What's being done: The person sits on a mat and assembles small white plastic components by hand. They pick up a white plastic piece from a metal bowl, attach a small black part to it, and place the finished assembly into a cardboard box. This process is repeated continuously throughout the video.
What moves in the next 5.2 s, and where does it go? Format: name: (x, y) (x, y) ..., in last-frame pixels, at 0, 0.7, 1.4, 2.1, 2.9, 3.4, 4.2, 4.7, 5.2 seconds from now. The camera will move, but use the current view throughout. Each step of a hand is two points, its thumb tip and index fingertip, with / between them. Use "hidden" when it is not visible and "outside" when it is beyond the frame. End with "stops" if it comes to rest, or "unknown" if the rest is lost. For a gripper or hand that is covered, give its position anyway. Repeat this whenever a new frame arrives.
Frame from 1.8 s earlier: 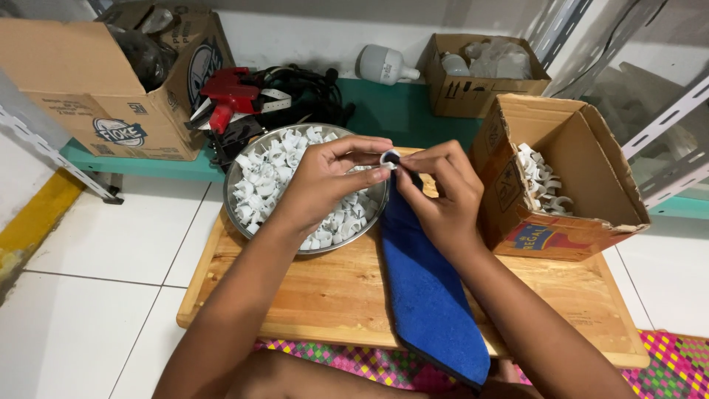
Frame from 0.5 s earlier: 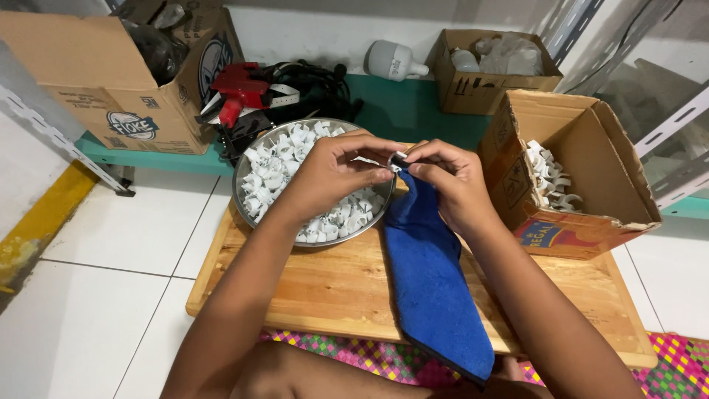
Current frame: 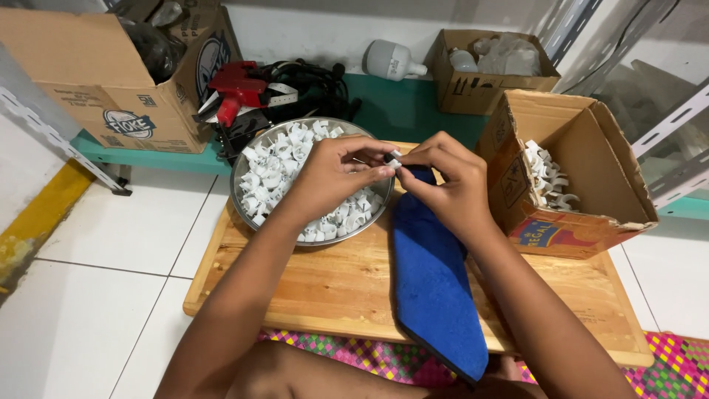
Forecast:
left hand: (389, 177)/(394, 150) (388, 172)/(389, 146) (389, 173)/(395, 143) (388, 167)/(387, 150) (388, 176)/(392, 146) (390, 170)/(391, 154) (394, 178)/(392, 148) (389, 166)/(384, 145) (387, 162)/(382, 146)
right hand: (398, 169)/(400, 161) (398, 165)/(398, 161) (400, 169)/(400, 159) (398, 162)/(397, 157) (406, 166)/(402, 162) (402, 159)/(400, 155) (407, 163)/(402, 163) (402, 163)/(401, 152) (406, 159)/(409, 148)

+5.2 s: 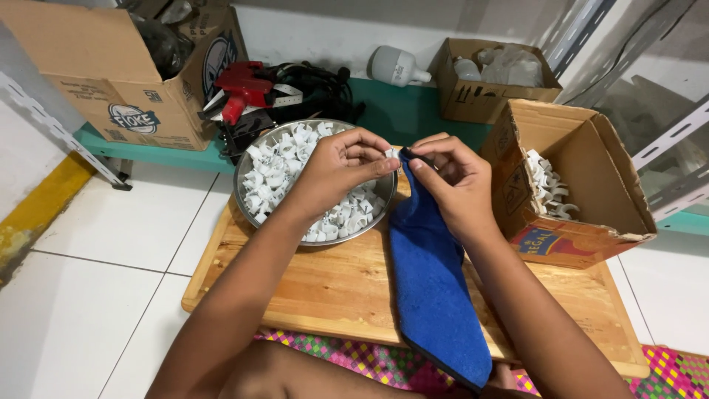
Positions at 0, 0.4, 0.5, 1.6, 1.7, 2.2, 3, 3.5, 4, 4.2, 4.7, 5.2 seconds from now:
left hand: (393, 166)/(388, 150) (393, 168)/(388, 152) (394, 170)/(389, 153) (394, 172)/(390, 156) (391, 167)/(387, 154) (396, 177)/(391, 156) (399, 183)/(400, 150) (389, 166)/(392, 149) (394, 172)/(390, 144) (393, 176)/(390, 151) (393, 169)/(393, 165) (390, 167)/(394, 163)
right hand: (411, 163)/(415, 152) (407, 167)/(410, 154) (408, 165)/(410, 153) (405, 172)/(411, 167) (403, 175)/(407, 171) (408, 166)/(411, 162) (406, 169)/(410, 164) (406, 172)/(409, 168) (408, 171)/(407, 169) (405, 170)/(403, 167) (403, 173)/(401, 172) (402, 177)/(399, 175)

